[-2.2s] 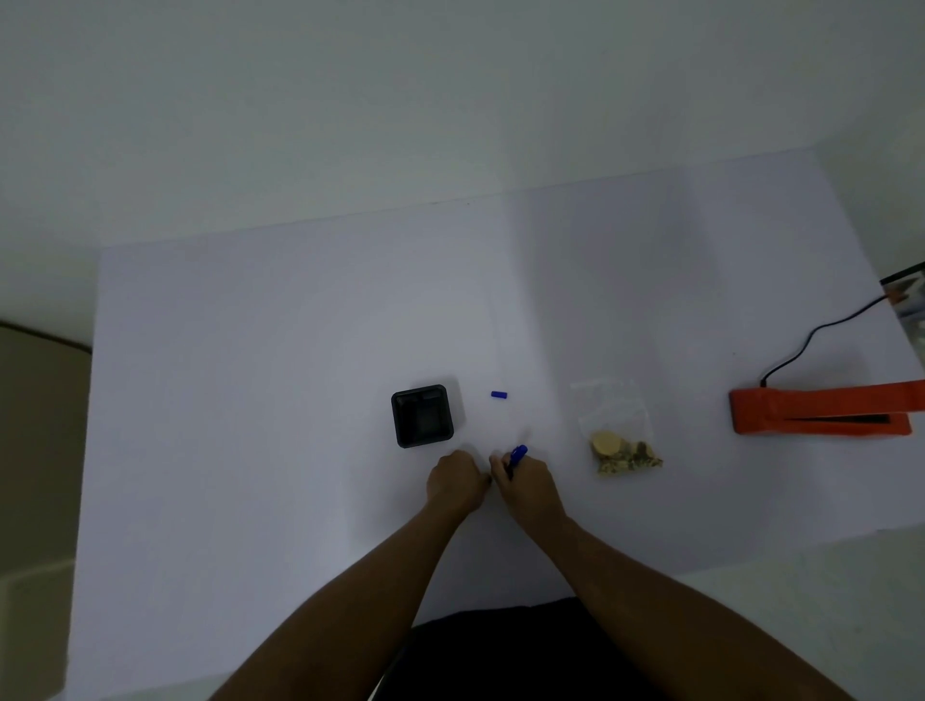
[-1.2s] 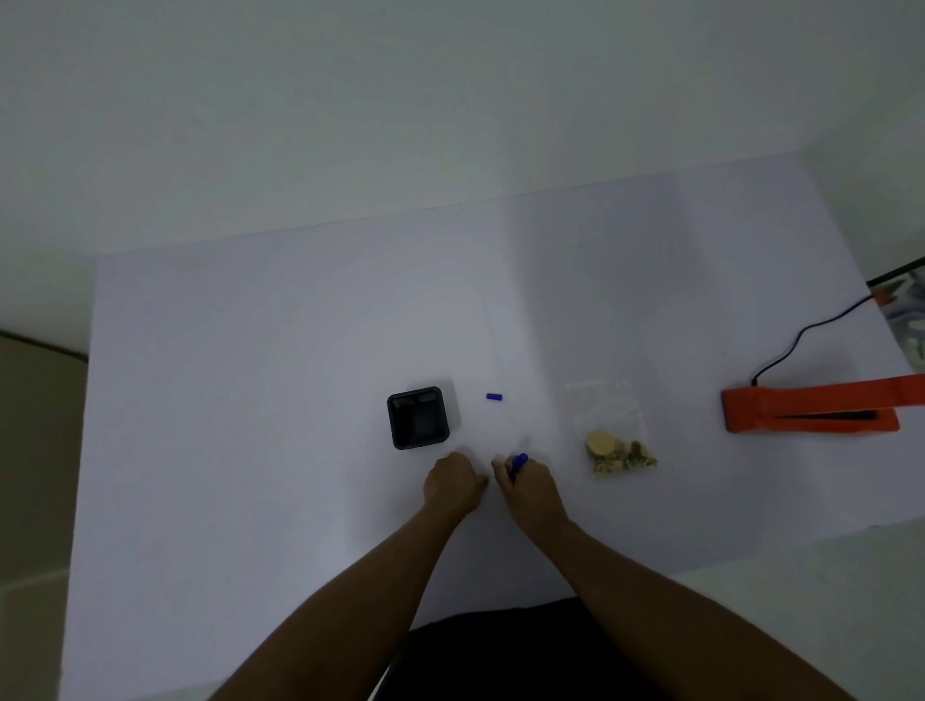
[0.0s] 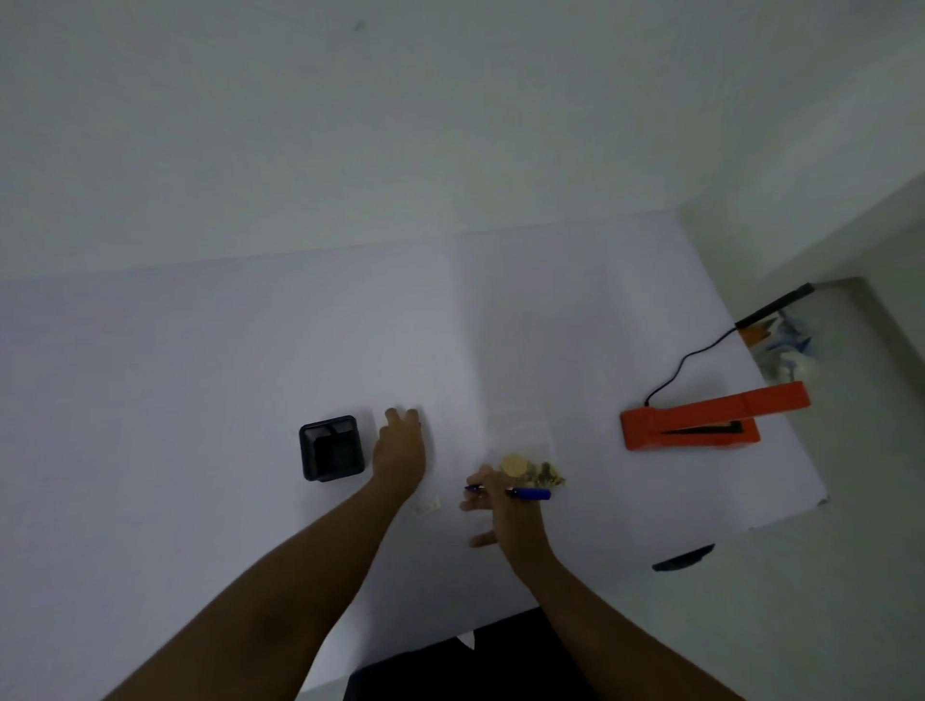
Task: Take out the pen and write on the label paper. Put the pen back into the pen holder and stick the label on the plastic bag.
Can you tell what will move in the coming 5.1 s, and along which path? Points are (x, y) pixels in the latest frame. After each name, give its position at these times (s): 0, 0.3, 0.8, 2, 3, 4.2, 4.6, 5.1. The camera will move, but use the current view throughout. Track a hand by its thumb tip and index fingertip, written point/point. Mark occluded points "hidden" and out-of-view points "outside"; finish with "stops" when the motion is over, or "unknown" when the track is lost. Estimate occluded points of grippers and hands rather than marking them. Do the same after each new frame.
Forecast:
blue marker pen: (509, 493) (531, 460) (466, 360) (304, 451) (299, 322) stops
blue pen cap: (423, 423) (429, 422) (340, 396) hidden (283, 306) stops
black mesh pen holder: (331, 448) (331, 448) (331, 448) (331, 448) (312, 332) stops
left hand: (402, 440)/(406, 410) (418, 425)/(417, 426) (335, 407)/(338, 395) (256, 440)/(261, 452) (289, 331)/(299, 335) (413, 523)/(410, 497) (411, 518)/(413, 514) (408, 517)/(411, 523)
right hand: (481, 470)/(468, 486) (509, 435)/(489, 455) (452, 308)/(388, 359) (379, 439)/(371, 458) (336, 348)/(324, 346) (446, 520)/(429, 494) (443, 522)/(432, 493) (430, 516)/(425, 499)

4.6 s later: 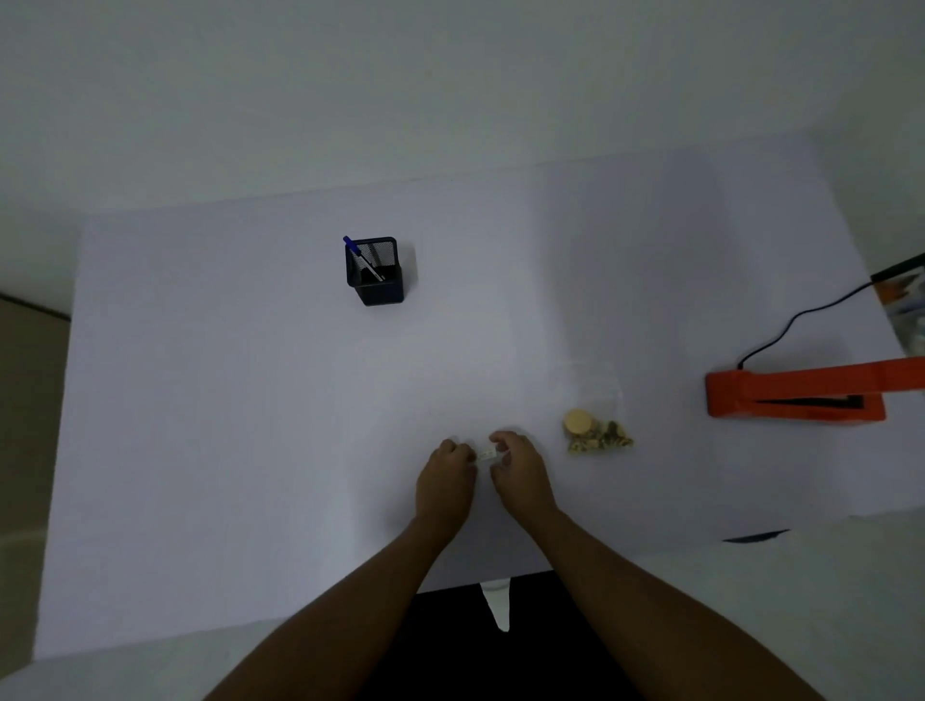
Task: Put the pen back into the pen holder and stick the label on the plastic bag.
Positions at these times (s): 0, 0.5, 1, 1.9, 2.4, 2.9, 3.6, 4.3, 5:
small white label sticker: (487, 455) (480, 459) (478, 461) (489, 419) (516, 435) (532, 408) (617, 383) (626, 374) (613, 395)
white label backing paper: hidden hidden hidden (476, 418) (462, 435) stops
left hand: (468, 462)/(471, 458) (466, 461)/(468, 467) (467, 465)/(470, 464) (461, 414)/(477, 421) (459, 418)/(452, 414) (524, 416)/(525, 415) (620, 400)/(613, 395) (621, 385)/(628, 376) (613, 394)/(616, 404)
right hand: (500, 469)/(492, 440) (488, 462)/(483, 446) (492, 463)/(481, 451) (497, 421)/(490, 412) (527, 426)/(526, 418) (546, 397)/(546, 383) (630, 381)/(624, 384) (645, 374)/(636, 366) (628, 389)/(625, 388)

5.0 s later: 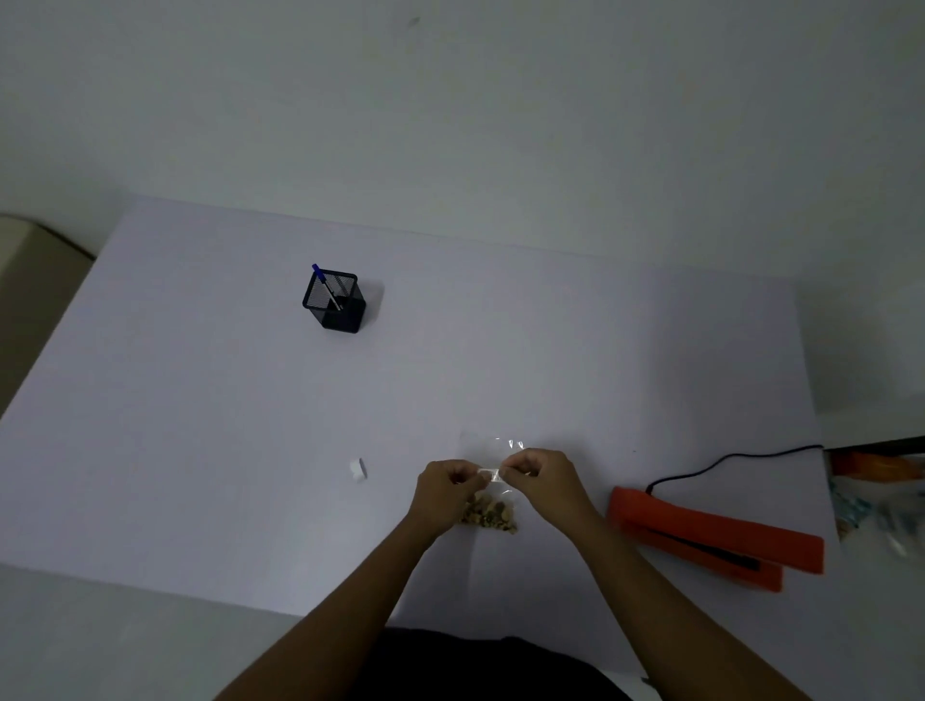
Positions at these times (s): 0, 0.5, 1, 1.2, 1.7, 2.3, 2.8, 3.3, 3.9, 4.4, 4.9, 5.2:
small white label sticker: (490, 474) (487, 469) (487, 465) (486, 465) (489, 467) (491, 467) (486, 466) (487, 465) (492, 469) (492, 379) (488, 339) (489, 341)
clear plastic bag of snacks: (490, 496) (490, 496) (490, 496) (490, 496) (490, 496) (490, 496) (490, 496) (490, 496) (490, 496) (492, 398) (490, 356) (488, 360)
left hand: (487, 473)/(488, 484) (480, 467)/(480, 483) (482, 461)/(474, 474) (482, 461)/(475, 472) (478, 462)/(464, 462) (487, 457)/(458, 459) (481, 455)/(456, 459) (480, 455)/(454, 459) (453, 474)/(443, 492) (466, 414)/(456, 412) (468, 366)/(456, 370) (477, 372)/(464, 376)
right hand: (503, 473)/(502, 471) (493, 473)/(499, 484) (492, 466)/(502, 476) (491, 463)/(500, 473) (500, 466)/(513, 465) (502, 466)/(513, 463) (493, 468)/(511, 460) (490, 463)/(509, 459) (528, 493)/(528, 498) (513, 414)/(512, 410) (519, 372)/(515, 366) (528, 389)/(526, 379)

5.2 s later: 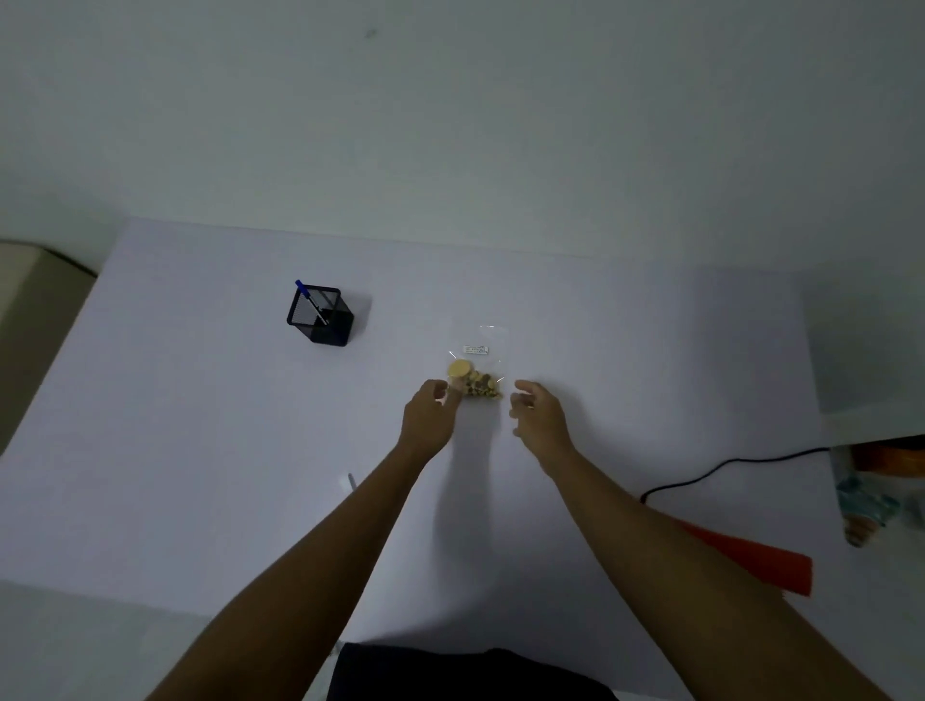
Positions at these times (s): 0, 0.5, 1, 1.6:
orange heat sealer: (739, 556) (739, 556) (733, 582) (713, 454)
left hand: (459, 385)/(448, 389) (547, 505)/(549, 517) (658, 536)/(634, 559) (691, 432)/(646, 439)
right hand: (514, 400)/(513, 389) (574, 517)/(568, 505) (726, 646)/(748, 625) (755, 518)/(746, 481)

